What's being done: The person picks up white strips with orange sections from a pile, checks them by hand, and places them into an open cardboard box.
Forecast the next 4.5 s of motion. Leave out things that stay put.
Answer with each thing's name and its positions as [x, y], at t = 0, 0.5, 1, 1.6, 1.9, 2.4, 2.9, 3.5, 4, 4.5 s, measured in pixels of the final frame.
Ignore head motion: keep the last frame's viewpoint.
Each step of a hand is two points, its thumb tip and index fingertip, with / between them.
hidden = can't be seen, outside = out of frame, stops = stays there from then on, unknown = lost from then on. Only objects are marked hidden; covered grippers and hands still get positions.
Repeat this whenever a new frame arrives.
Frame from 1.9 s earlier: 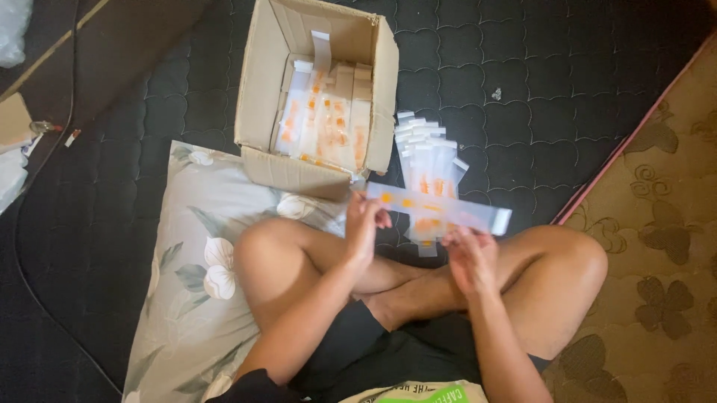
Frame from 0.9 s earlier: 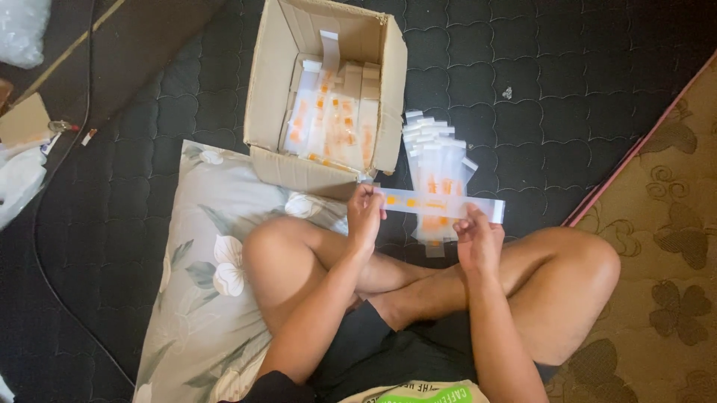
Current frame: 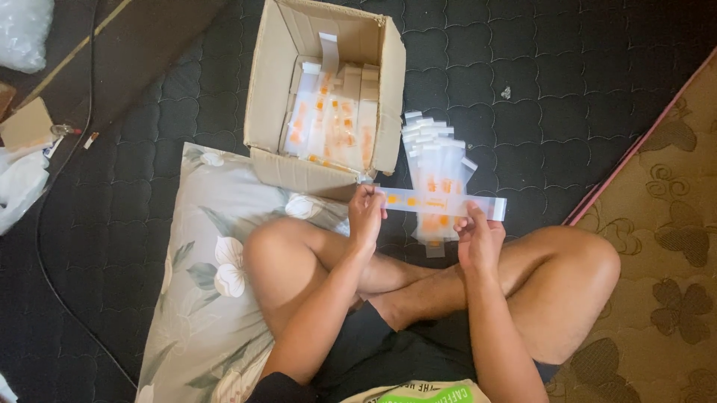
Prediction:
translucent white strip with orange marks: [437, 204] [459, 217] [428, 228] [420, 231] [417, 228] [417, 225] [416, 225] [425, 225] [437, 242] [411, 238]
left hand: [381, 198]/[381, 194] [409, 235]/[402, 236] [422, 215]/[419, 212] [413, 198]/[412, 196] [411, 196]/[410, 195] [412, 192]/[411, 190] [411, 191]/[410, 188] [414, 198]/[411, 197] [420, 193]/[422, 198] [411, 192]/[410, 192]
right hand: [470, 205]/[477, 205] [484, 208]/[490, 204] [428, 215]/[439, 203] [421, 268]/[424, 252] [418, 277]/[423, 256] [416, 280]/[423, 253] [416, 280]/[423, 253] [435, 267]/[435, 265] [468, 206]/[437, 205] [422, 229]/[415, 228]

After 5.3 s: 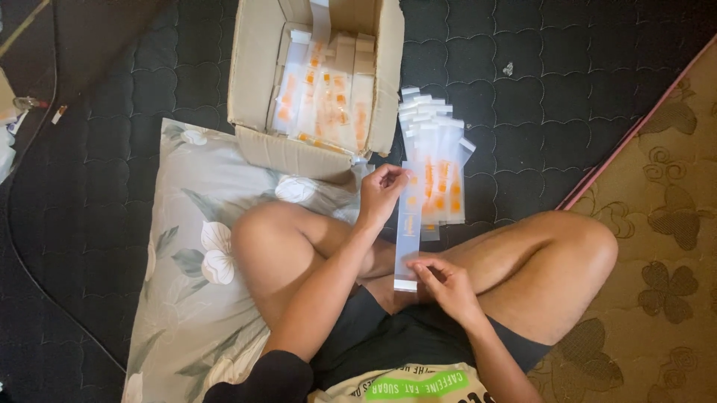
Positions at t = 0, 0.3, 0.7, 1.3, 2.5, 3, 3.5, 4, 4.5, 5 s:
translucent white strip with orange marks: [409, 226] [409, 226] [409, 226] [411, 218] [456, 200] [438, 188] [439, 187] [439, 187] [456, 194] [430, 236]
left hand: [410, 173]/[408, 173] [411, 172]/[408, 172] [411, 172]/[409, 171] [386, 167]/[385, 166] [391, 190]/[393, 192] [370, 181]/[371, 183] [370, 179]/[372, 183] [369, 180]/[372, 183] [389, 203]/[388, 202] [424, 211]/[426, 198]
right hand: [414, 264]/[407, 262] [414, 265]/[407, 263] [414, 265]/[409, 262] [433, 265]/[432, 256] [445, 195]/[450, 198] [480, 192]/[485, 192] [481, 193]/[484, 192] [480, 194]/[484, 192] [501, 190]/[505, 185] [436, 202]/[439, 199]

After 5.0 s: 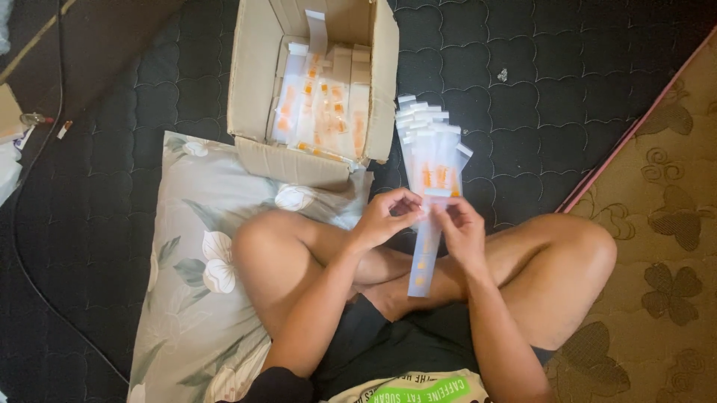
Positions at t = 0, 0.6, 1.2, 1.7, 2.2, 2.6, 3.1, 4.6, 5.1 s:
translucent white strip with orange marks: [428, 241] [408, 226] [409, 224] [407, 223] [408, 223] [409, 221] [430, 196] [426, 186] [426, 186]
left hand: [422, 217]/[423, 204] [402, 184]/[397, 180] [404, 181]/[401, 177] [407, 181]/[402, 177] [406, 180]/[402, 177] [404, 179]/[400, 175] [383, 182]/[378, 179] stops
right hand: [433, 207]/[436, 204] [408, 251]/[413, 235] [406, 278]/[412, 256] [405, 283]/[408, 259] [406, 283]/[410, 258] [409, 282]/[414, 254] [495, 215]/[498, 210] [483, 194]/[486, 193] [483, 195]/[486, 192]

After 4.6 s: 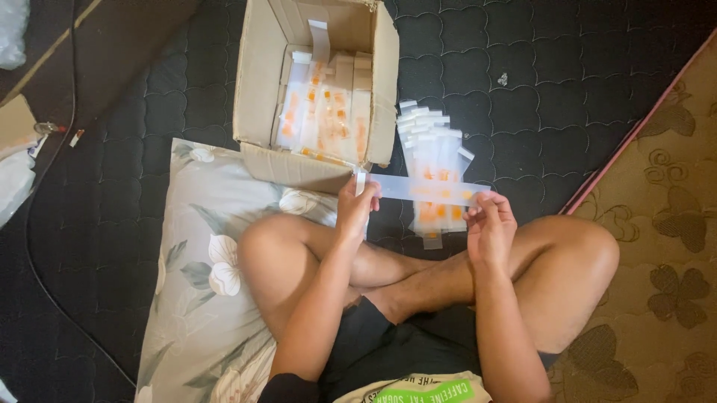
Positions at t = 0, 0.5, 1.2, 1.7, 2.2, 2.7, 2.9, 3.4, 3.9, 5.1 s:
translucent white strip with orange marks: [426, 189] [425, 189] [424, 189] [436, 230] [412, 224] [412, 242] [411, 242] [411, 242] [411, 241] [433, 225]
left hand: [379, 186]/[377, 186] [380, 184]/[380, 181] [379, 187]/[378, 184] [426, 235]/[429, 223] [406, 197]/[406, 194] [404, 190]/[404, 187] [406, 191]/[405, 188] [406, 190]/[405, 188] [405, 190]/[404, 188] [419, 219]/[424, 210]
right hand: [482, 197]/[486, 196] [483, 197]/[485, 195] [481, 195]/[485, 193] [467, 199]/[482, 186] [419, 224]/[436, 197] [413, 278]/[427, 246] [415, 278]/[430, 245] [413, 278]/[428, 245] [412, 278]/[426, 246] [461, 216]/[439, 210]

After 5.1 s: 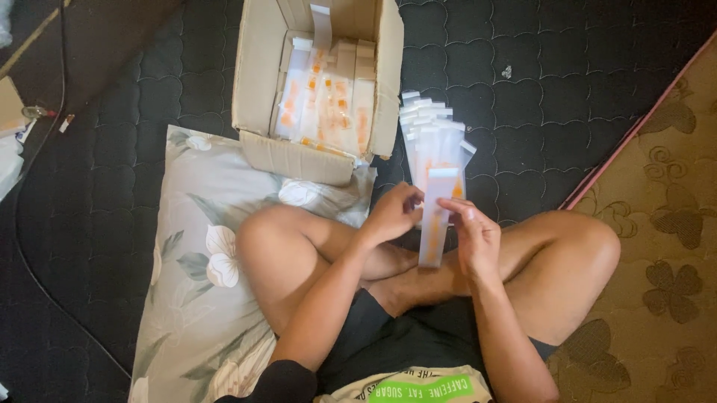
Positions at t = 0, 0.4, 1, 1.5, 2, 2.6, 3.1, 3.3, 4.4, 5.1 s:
translucent white strip with orange marks: [436, 217] [426, 221] [416, 220] [413, 219] [414, 218] [425, 211] [432, 178] [428, 178] hidden hidden
translucent white strip with orange marks: [342, 119] [342, 119] [342, 119] [342, 119] [342, 119] [342, 119] [342, 119] [342, 119] [327, 116] [318, 84]
left hand: [421, 211]/[426, 202] [418, 190]/[422, 192] [411, 183]/[409, 183] [410, 181]/[409, 185] [411, 180]/[410, 184] [418, 173]/[416, 180] [432, 144]/[431, 140] [426, 149]/[426, 145] [310, 120]/[308, 121] [305, 95]/[293, 92]
right hand: [466, 208]/[443, 203] [442, 209]/[430, 201] [428, 232]/[417, 229] [425, 278]/[411, 274] [425, 278]/[412, 274] [434, 275]/[428, 268] [440, 212]/[437, 214] [439, 213]/[436, 210] [336, 119]/[336, 114] [314, 96]/[324, 92]

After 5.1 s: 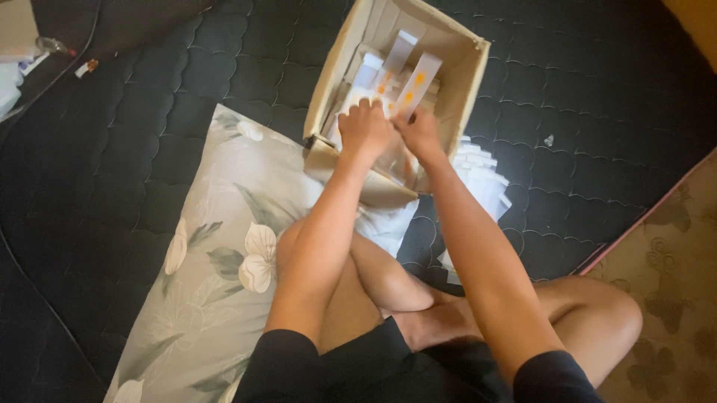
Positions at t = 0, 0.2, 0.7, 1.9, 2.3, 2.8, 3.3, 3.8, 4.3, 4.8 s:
translucent white strip with orange marks: [404, 110] [433, 107] [529, 237] [495, 241] [497, 242] [499, 242] [499, 245] [511, 283] [486, 278] [471, 281]
left hand: [391, 118]/[376, 110] [419, 115]/[411, 98] [487, 219]/[484, 212] [454, 222]/[448, 222] [455, 223]/[449, 223] [458, 224]/[451, 224] [455, 242]/[453, 235] [494, 261]/[496, 250] [475, 234]/[474, 234] [466, 227]/[463, 225]
right hand: [393, 119]/[401, 118] [428, 104]/[427, 107] [505, 221]/[507, 225] [541, 259]/[542, 258] [542, 259]/[544, 258] [547, 259]/[549, 258] [548, 261]/[553, 257] [509, 260]/[513, 254] [477, 281]/[480, 269] [462, 313]/[461, 286]

